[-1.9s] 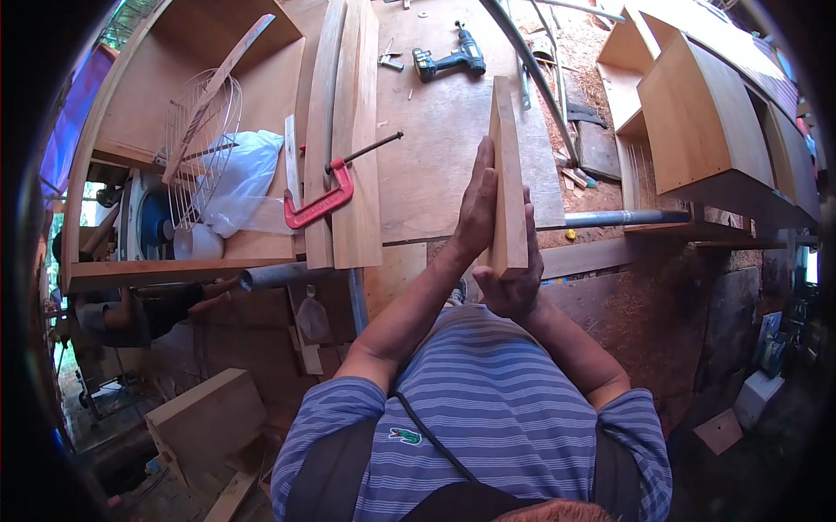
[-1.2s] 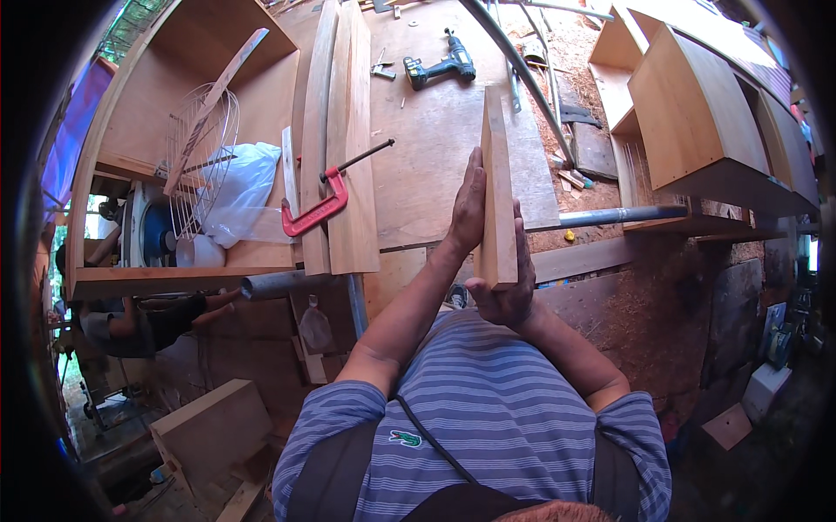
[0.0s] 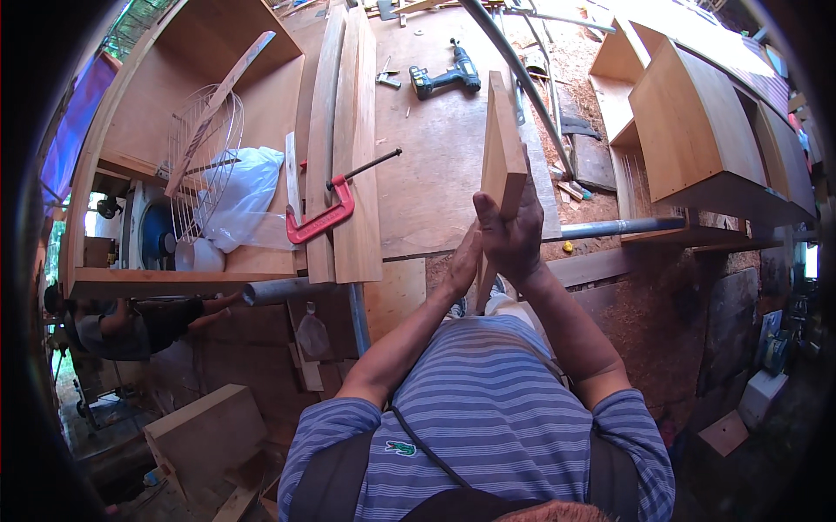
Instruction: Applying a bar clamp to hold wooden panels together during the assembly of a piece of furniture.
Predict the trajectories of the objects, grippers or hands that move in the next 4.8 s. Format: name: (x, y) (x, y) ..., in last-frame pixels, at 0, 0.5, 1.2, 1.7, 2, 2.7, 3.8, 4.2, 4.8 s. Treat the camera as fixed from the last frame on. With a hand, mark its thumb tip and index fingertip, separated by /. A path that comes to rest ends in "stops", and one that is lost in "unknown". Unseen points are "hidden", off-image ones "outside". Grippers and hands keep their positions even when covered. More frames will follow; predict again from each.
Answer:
glued wooden panel: (500, 163) (501, 153) (498, 148) (498, 148) (493, 146) (470, 206) (467, 207) (464, 199) (465, 197)
left hand: (480, 235)/(487, 217) (495, 273)/(482, 228) (505, 273)/(478, 227) (503, 274)/(482, 227) (499, 271)/(479, 226) (452, 236)/(451, 222) (427, 264)/(432, 266) (427, 254)/(430, 257) (430, 252)/(434, 257)
right hand: (475, 201)/(520, 150) (484, 169)/(517, 131) (477, 167)/(516, 128) (479, 173)/(519, 132) (475, 177)/(514, 132) (519, 256)/(539, 245) (519, 262)/(515, 265) (520, 246)/(517, 251) (521, 241)/(522, 248)

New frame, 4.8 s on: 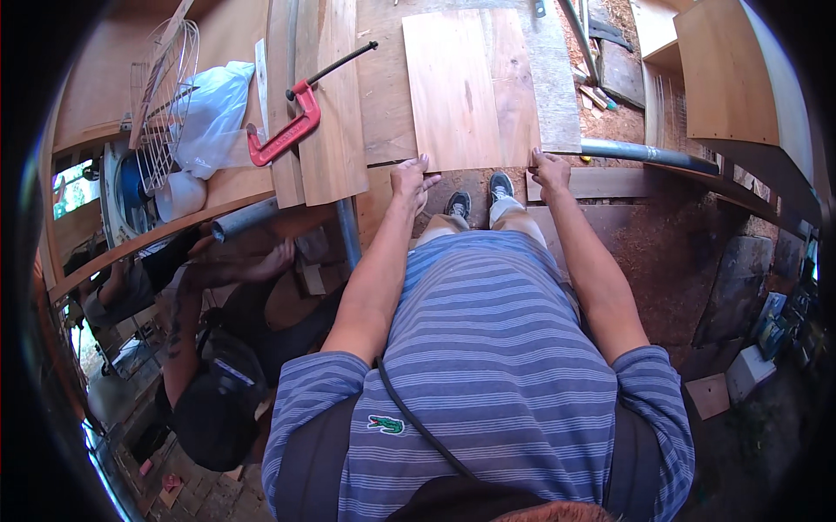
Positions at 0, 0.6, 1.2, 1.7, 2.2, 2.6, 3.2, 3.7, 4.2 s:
glued wooden panel: (472, 90) (469, 91) (458, 91) (451, 95) (449, 99) (448, 107) (447, 81) stops
left hand: (425, 154)/(430, 159) (423, 156)/(424, 163) (417, 158)/(419, 163) (412, 160)/(414, 168) (410, 166)/(413, 174) (408, 171)/(409, 186) (540, 44)/(531, 33) (565, 52)/(559, 28) (557, 49)/(554, 24)
right hand: (533, 148)/(534, 155) (531, 148)/(533, 160) (530, 156)/(538, 170) (575, 122)/(584, 127) (574, 124)/(580, 133) (577, 127)/(582, 134) (579, 131)/(582, 135) (575, 137)/(577, 139) (579, 109)/(583, 114)

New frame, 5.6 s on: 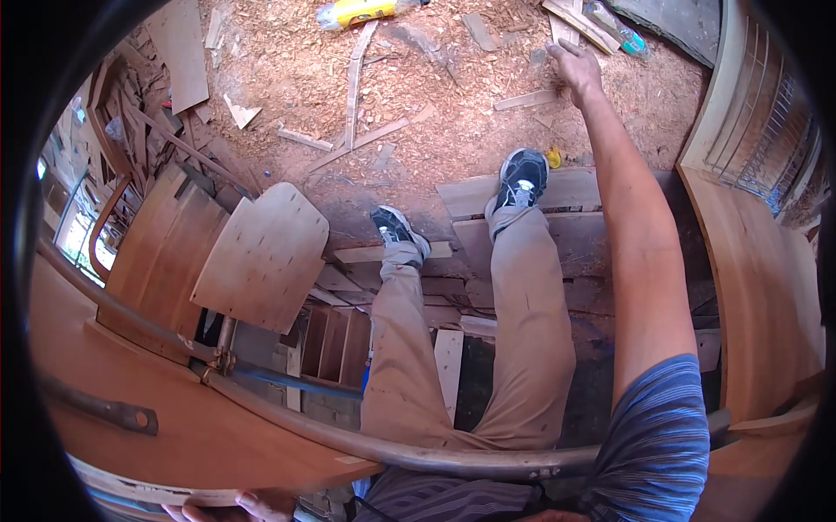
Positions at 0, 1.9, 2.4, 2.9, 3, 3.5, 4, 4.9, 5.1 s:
small square plywood scrap: (594, 59) (584, 104) (501, 163) (443, 207) (436, 207) (472, 367) (554, 447) (554, 451) (548, 454)
right hand: (550, 50)/(567, 47) (584, 104)/(587, 105) (508, 158)/(509, 153) (456, 191)/(453, 181) (452, 202)/(451, 189) (479, 353)/(502, 329) (553, 422)/(575, 418) (558, 421)/(567, 414) (554, 419)/(560, 412)

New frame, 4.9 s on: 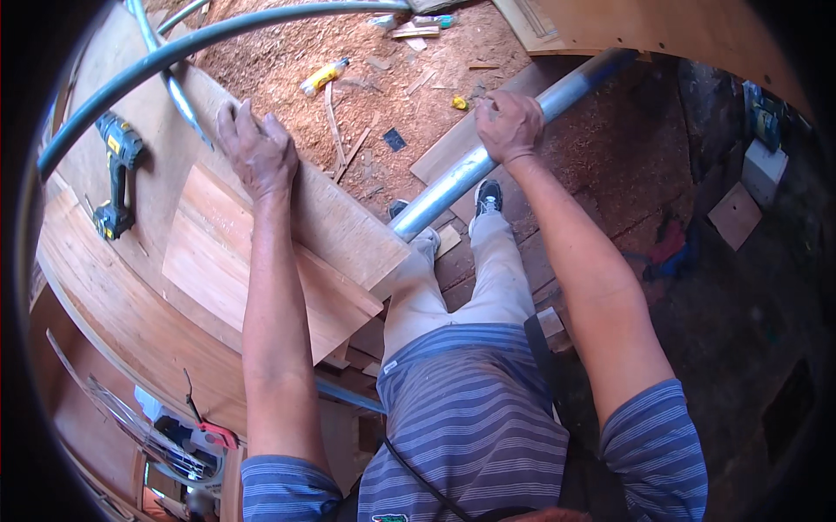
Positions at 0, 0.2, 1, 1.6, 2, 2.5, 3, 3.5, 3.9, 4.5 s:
small square plywood scrap: (486, 102) (478, 102) hidden hidden (466, 78) (448, 87) (417, 108) (407, 114) hidden hidden
left hand: (267, 117)/(246, 102) (267, 117)/(245, 103) (244, 120)/(223, 108) (246, 117)/(223, 104) (241, 118)/(219, 108) (394, 124)/(387, 119) (440, 130)/(418, 146) (412, 119)/(391, 135) (368, 109)/(352, 122) (360, 129)/(340, 134)
right hand: (481, 103)/(491, 105) (479, 104)/(487, 109) (467, 99)/(472, 106) (467, 96)/(471, 101) (468, 98)/(470, 103) (471, 99)/(474, 102) (465, 107)/(464, 103) (547, 284)/(548, 283) (527, 340)/(527, 342) (495, 348)/(499, 343)

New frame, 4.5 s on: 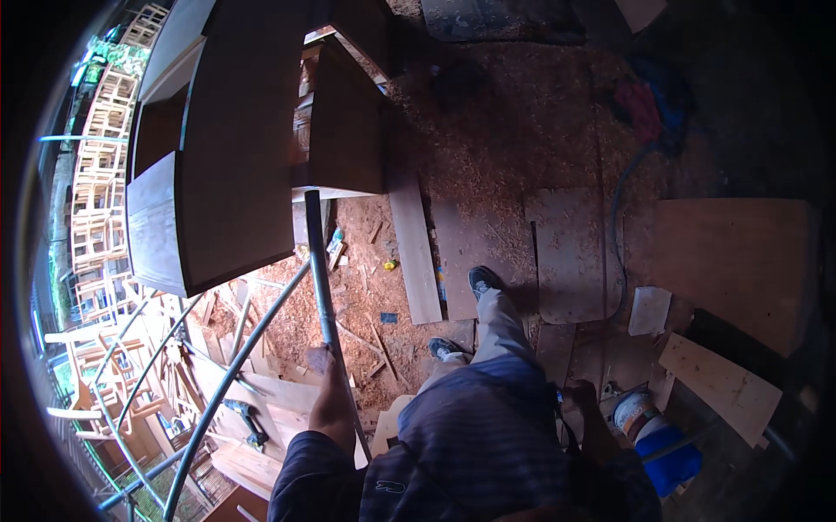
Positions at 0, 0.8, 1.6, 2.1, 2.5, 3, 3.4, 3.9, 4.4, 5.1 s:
left hand: (323, 346)/(320, 355) (389, 317)/(385, 322) (370, 204)/(364, 208) (386, 104)/(380, 108) (418, 51)/(408, 61) (399, 24)/(385, 33) outside outside outside outside
right hand: (558, 389)/(563, 381) (591, 314)/(593, 314) (576, 297)/(575, 302) (563, 234)/(561, 240) (618, 157)/(618, 164) (611, 115)/(607, 120) (609, 44)/(608, 48) (608, 12)/(610, 12) outside outside

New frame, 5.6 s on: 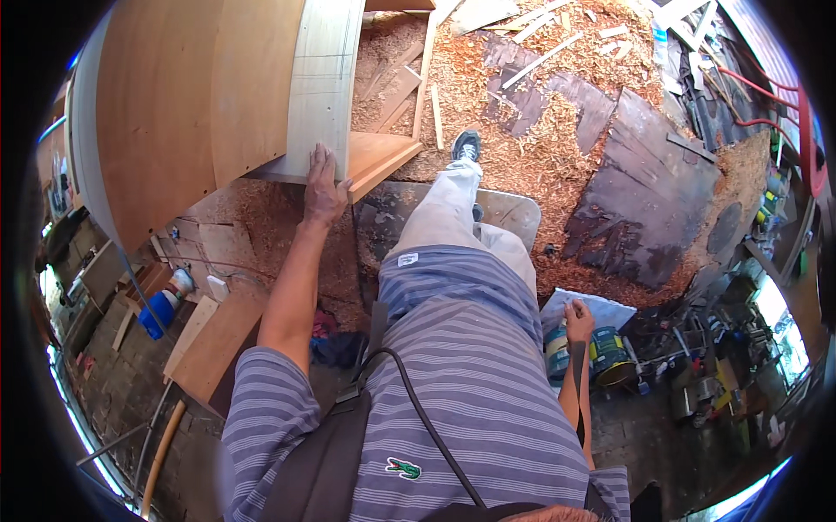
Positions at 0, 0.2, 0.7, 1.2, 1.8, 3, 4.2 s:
left hand: (347, 180)/(330, 152) (346, 183)/(330, 155) (361, 103)/(335, 85) (361, 23)/outside (348, 26)/outside (289, 65)/(279, 39) (328, 32)/(308, 4)
right hand: (566, 306)/(571, 301) (588, 287)/(593, 280) (611, 256)/(618, 249) (612, 141)/(614, 138) (534, 40)/(533, 46) (514, 41)/(521, 43) (527, 99)/(533, 103)

